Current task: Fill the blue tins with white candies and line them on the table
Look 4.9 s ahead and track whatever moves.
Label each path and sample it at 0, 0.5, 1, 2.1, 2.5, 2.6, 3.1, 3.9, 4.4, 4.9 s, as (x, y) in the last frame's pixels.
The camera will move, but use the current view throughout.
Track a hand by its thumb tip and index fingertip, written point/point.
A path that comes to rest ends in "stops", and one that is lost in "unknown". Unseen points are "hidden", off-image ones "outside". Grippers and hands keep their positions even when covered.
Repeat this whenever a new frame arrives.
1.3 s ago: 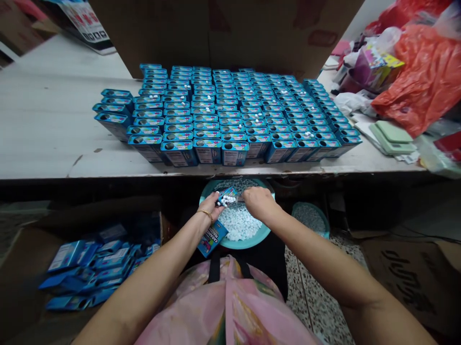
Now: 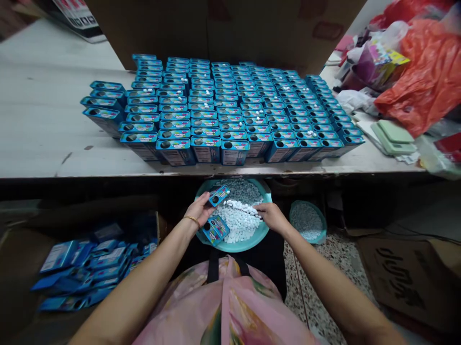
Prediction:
blue candy tin: (218, 196) (222, 198) (214, 197) (221, 198) (220, 197) (219, 197) (216, 196) (220, 198) (218, 198) (201, 200)
blue candy tin: (215, 230) (218, 232) (219, 228) (227, 223) (227, 223) (226, 224) (227, 226) (234, 215) stops
narrow metal scoop: (243, 208) (232, 199) hidden (233, 201) (234, 199) (238, 198) (229, 207) (234, 201) (245, 199) (254, 205)
left hand: (210, 195)/(209, 192) (215, 194)/(214, 192) (205, 199)/(203, 193) (216, 194)/(212, 191) (214, 193)/(211, 191) (214, 193)/(210, 191) (207, 197)/(207, 196) (212, 196)/(210, 194) (215, 198)/(209, 191) (188, 203)/(189, 198)
right hand: (256, 212)/(248, 209) (242, 202)/(241, 201) unknown

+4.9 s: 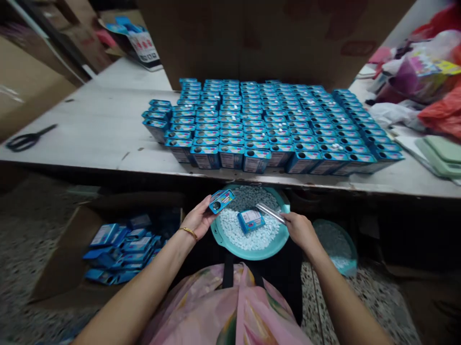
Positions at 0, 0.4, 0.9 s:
blue candy tin: (222, 200) (163, 164) (154, 144)
left hand: (211, 202)/(212, 197) (152, 164)/(156, 161) (144, 139)/(150, 140)
right hand: (286, 221)/(278, 216) (282, 225)/(275, 220) (278, 227)/(271, 223)

